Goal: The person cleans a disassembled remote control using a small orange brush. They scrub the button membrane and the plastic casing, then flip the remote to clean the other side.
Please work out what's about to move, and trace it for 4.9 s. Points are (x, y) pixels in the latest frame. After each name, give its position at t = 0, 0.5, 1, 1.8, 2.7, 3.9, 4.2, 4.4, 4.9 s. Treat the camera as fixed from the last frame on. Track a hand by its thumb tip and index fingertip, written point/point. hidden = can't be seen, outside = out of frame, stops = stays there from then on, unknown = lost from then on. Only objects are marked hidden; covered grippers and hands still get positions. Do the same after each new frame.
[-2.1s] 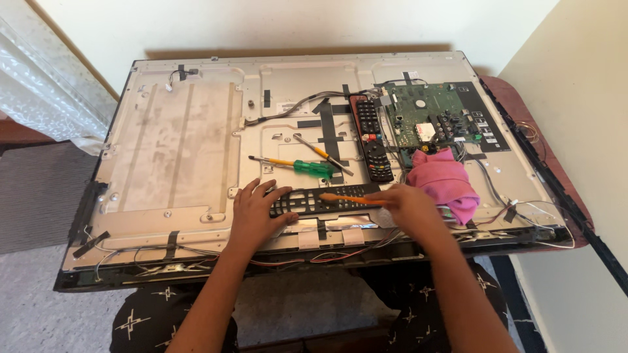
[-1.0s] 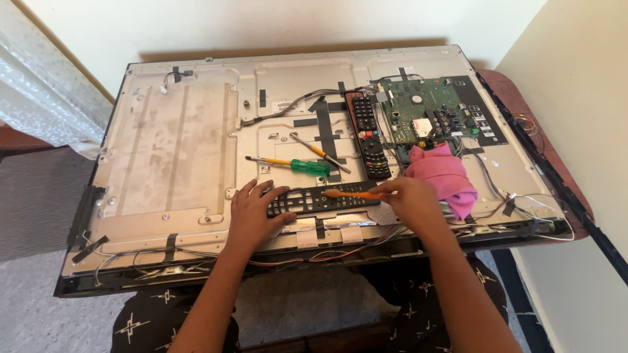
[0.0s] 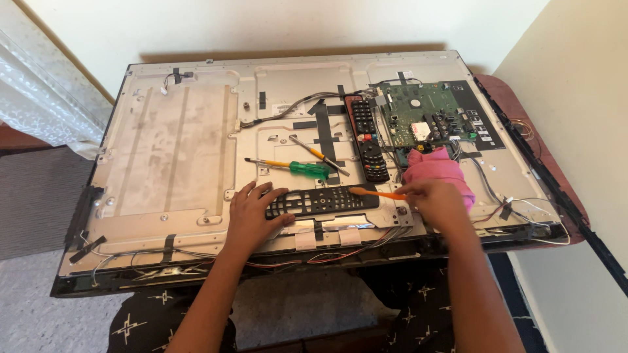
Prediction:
small orange brush: (386, 195) (388, 196) (393, 197) (373, 200) (383, 204) (395, 192) (388, 196) (396, 203) (399, 194)
right hand: (404, 199)/(398, 189) (407, 201)/(400, 191) (411, 201)/(403, 192) (395, 206)/(387, 199) (407, 208)/(399, 199) (413, 200)/(407, 188) (409, 205)/(402, 194) (418, 209)/(411, 198) (427, 206)/(419, 194)

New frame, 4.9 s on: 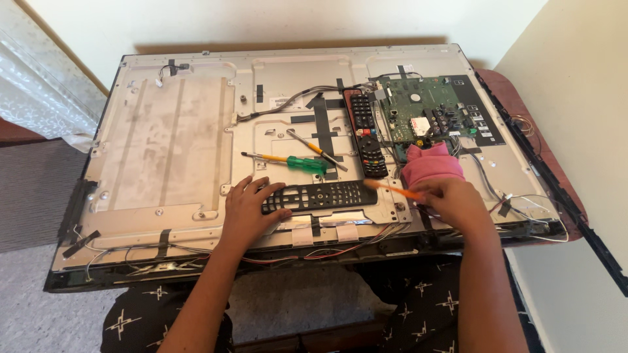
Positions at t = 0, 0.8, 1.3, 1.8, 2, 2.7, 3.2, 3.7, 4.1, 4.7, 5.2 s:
small orange brush: (398, 190) (399, 204) (395, 203) (397, 194) (381, 194) (390, 193) (389, 192) (381, 192) (381, 192) (361, 190) (350, 188)
right hand: (426, 203)/(418, 191) (425, 211)/(417, 200) (421, 210)/(412, 199) (417, 201)/(411, 191) (404, 201)/(398, 192) (411, 201)/(403, 192) (410, 200)/(402, 191) (402, 199)/(394, 190) (403, 198)/(396, 190) (382, 195)/(375, 186) (373, 202)/(363, 187)

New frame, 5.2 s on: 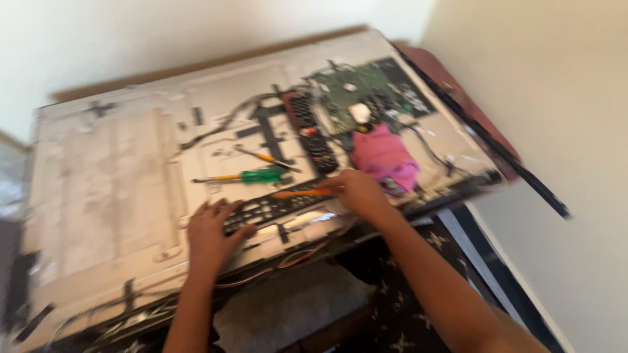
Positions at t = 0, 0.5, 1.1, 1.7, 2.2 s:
small orange brush: (309, 192) (321, 193) (330, 190) (320, 196) (299, 206)
right hand: (333, 200)/(321, 189) (340, 199)/(330, 189) (349, 192)/(338, 186) (339, 197)/(327, 190) (321, 206)/(309, 200)

